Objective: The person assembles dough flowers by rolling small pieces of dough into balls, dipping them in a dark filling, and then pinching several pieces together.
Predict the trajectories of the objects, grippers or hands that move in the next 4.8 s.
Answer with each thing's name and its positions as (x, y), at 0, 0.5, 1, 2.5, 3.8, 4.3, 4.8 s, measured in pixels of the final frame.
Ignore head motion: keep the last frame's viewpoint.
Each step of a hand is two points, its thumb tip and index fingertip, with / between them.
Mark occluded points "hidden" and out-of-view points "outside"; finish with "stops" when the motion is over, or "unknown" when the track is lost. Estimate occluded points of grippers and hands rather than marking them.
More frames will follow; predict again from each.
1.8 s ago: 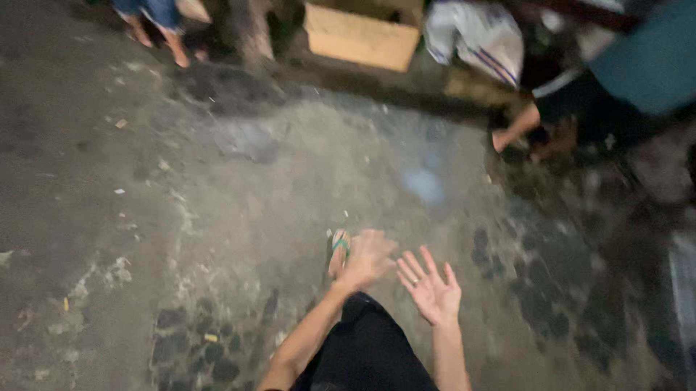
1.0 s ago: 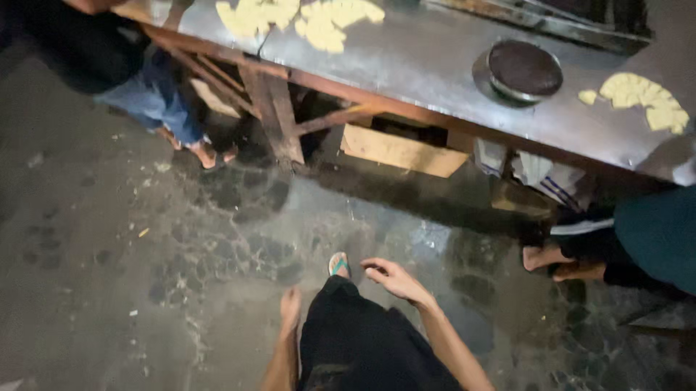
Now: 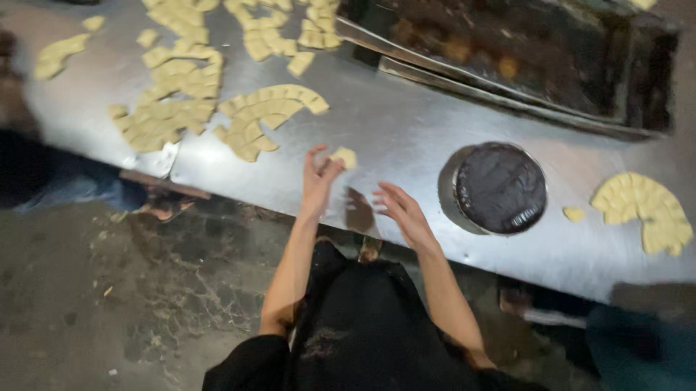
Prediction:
small dough piece: (344, 159) (434, 248) (513, 244) (406, 232) (391, 212) hidden hidden
small dough piece: (221, 133) (221, 133) (221, 133) (221, 133) (221, 133) (243, 188) (274, 180)
left hand: (336, 163)/(323, 150) (439, 241)/(436, 231) (473, 249)/(473, 235) (398, 230)/(408, 215) (335, 227)/(328, 218) (246, 196)/(236, 194) (282, 184)/(275, 174)
right hand: (388, 201)/(380, 190) (452, 251)/(444, 239) (518, 253)/(519, 247) (413, 237)/(415, 225) (401, 228)/(396, 222) (396, 219)/(395, 215) (406, 222)/(408, 217)

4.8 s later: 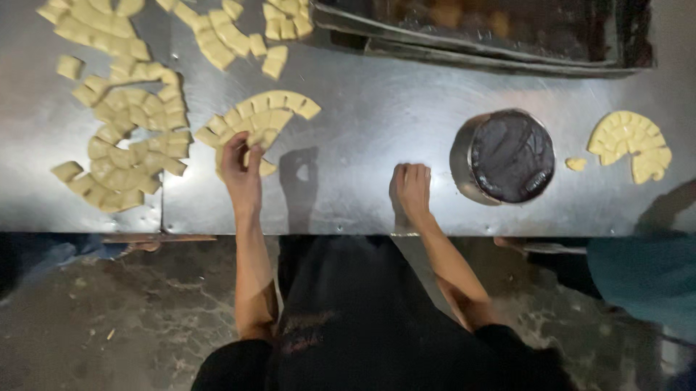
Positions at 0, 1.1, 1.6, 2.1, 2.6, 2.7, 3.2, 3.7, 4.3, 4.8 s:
small dough piece: (244, 148) (440, 191) (470, 161) (410, 165) (393, 172) (382, 166) (329, 164) hidden hidden hidden
small dough piece: (235, 175) (235, 175) (235, 175) (235, 175) (235, 175) (235, 175) (235, 175) (235, 175) (240, 182) (381, 179)
left hand: (253, 148)/(243, 137) (433, 184)/(433, 183) (424, 173)/(426, 167) (399, 157)/(399, 137) (385, 169)/(390, 148) (380, 170)/(385, 154) (320, 191)/(303, 171) (280, 204)/(273, 197) (252, 184)/(243, 181) (374, 181)/(374, 168)
right hand: (394, 170)/(397, 164) (455, 191)/(450, 180) (473, 160)/(472, 153) (426, 176)/(425, 159) (403, 171)/(406, 160) (394, 176)/(395, 161) (336, 179)/(330, 171) (317, 185)/(314, 180) (342, 173)/(341, 165) (404, 175)/(406, 162)

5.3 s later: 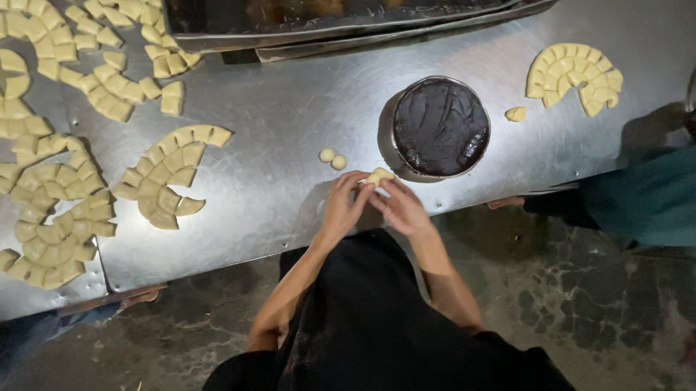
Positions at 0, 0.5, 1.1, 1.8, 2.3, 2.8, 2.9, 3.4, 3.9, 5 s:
small dough piece: (377, 177) (404, 147) (342, 179) (336, 197) (335, 201) (321, 192) (319, 193) (309, 201) (300, 199) (242, 203)
left hand: (369, 185)/(363, 173) (364, 178)/(362, 167) (321, 169)/(330, 157) (327, 208)/(330, 183) (331, 209)/(333, 189) (324, 202)/(326, 185) (327, 203)/(324, 185) (308, 204)/(310, 182) (308, 201)/(313, 183) (232, 219)/(210, 202)
right hand: (387, 179)/(381, 169) (410, 151)/(405, 145) (358, 184)/(350, 174) (340, 203)/(337, 186) (341, 202)/(338, 191) (329, 200)/(324, 188) (332, 196)/(326, 186) (323, 202)/(314, 188) (314, 200)/(312, 187) (274, 209)/(265, 201)

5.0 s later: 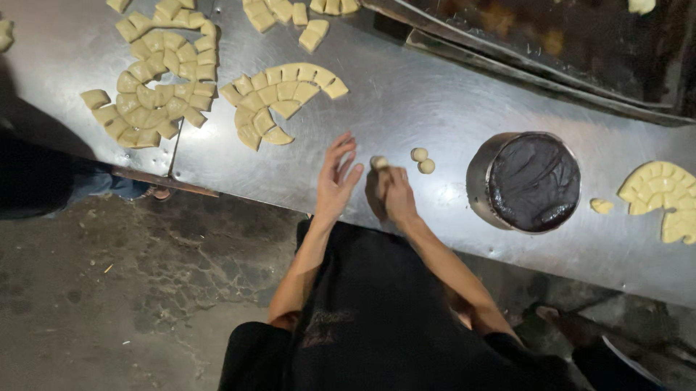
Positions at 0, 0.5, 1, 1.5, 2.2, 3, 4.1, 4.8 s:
small dough piece: (378, 163) (387, 176) (396, 189) (404, 201) (441, 189) stops
small dough piece: (249, 139) (249, 139) (259, 144) (346, 169) (470, 211) (492, 209) (434, 193) (424, 181)
left hand: (363, 172)/(354, 148) (313, 173)/(310, 163) (258, 146)/(253, 145) (343, 170)/(339, 159) (485, 208)/(483, 202) (492, 211)/(496, 198) (430, 188)/(443, 176) (426, 180)/(436, 174)
right hand: (385, 181)/(382, 170) (375, 180)/(372, 174) (379, 179)/(379, 174) (402, 195)/(415, 187) (500, 222)/(491, 208) (525, 214)/(518, 205) (455, 206)/(461, 185) (444, 183)/(444, 173)

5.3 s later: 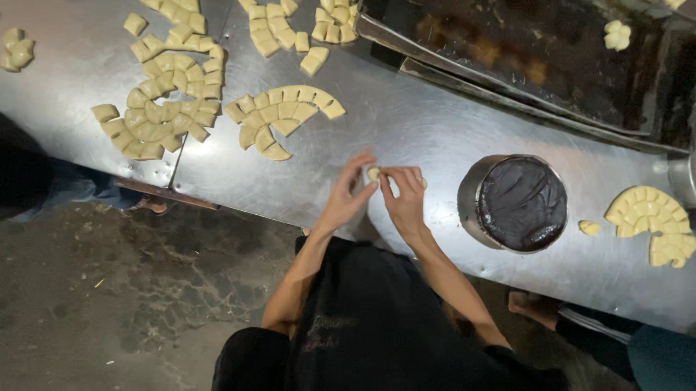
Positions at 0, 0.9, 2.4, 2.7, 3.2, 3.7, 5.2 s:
small dough piece: (411, 175) (411, 175) (417, 181) (408, 188) (407, 179) (413, 169) (421, 8)
small dough piece: (418, 186) (418, 186) (425, 190) (418, 193) (417, 183) (422, 171) (434, 12)
small dough piece: (416, 200) (416, 200) (419, 197) (416, 200) (416, 190) hidden (432, 26)
small dough piece: (373, 174) hidden (412, 188) (406, 194) (407, 185) hidden (419, 21)
left hand: (374, 185)/(373, 164) (319, 177)/(322, 165) (407, 196)/(430, 173) (404, 201)/(420, 183) (404, 190)/(416, 171) (399, 188)/(414, 165) (358, 72)/(361, 62)
right hand: (380, 181)/(382, 175) (354, 191)/(357, 180) (418, 203)/(440, 189) (415, 204)/(426, 185) (415, 192)/(422, 173) (419, 185)/(421, 175) (440, 178)/(438, 172)

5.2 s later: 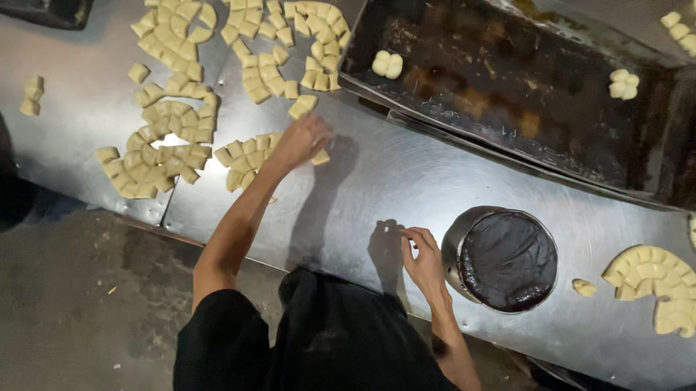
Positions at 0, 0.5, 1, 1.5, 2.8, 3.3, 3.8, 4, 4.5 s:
small dough piece: (320, 157) (394, 237) (443, 283) (493, 255) (431, 273) (392, 236) hidden hidden hidden
small dough piece: (271, 221) (271, 221) (271, 221) (271, 221) (271, 221) (271, 221) (271, 221) (283, 222) (355, 229)
left hand: (325, 132)/(327, 122) (389, 231)/(390, 224) (442, 283)/(443, 276) (447, 282)/(450, 269) (428, 279)/(439, 270) (376, 265)/(373, 243) (301, 237)/(291, 229) (295, 221)/(283, 216) (356, 229)/(346, 210)
right hand: (403, 237)/(402, 229) (393, 253)/(397, 238) (454, 295)/(451, 282) (494, 267)/(495, 263) (439, 294)/(445, 284) (396, 256)/(393, 250) (375, 259)/(371, 254) (385, 246)/(383, 241) (404, 260)/(402, 254)

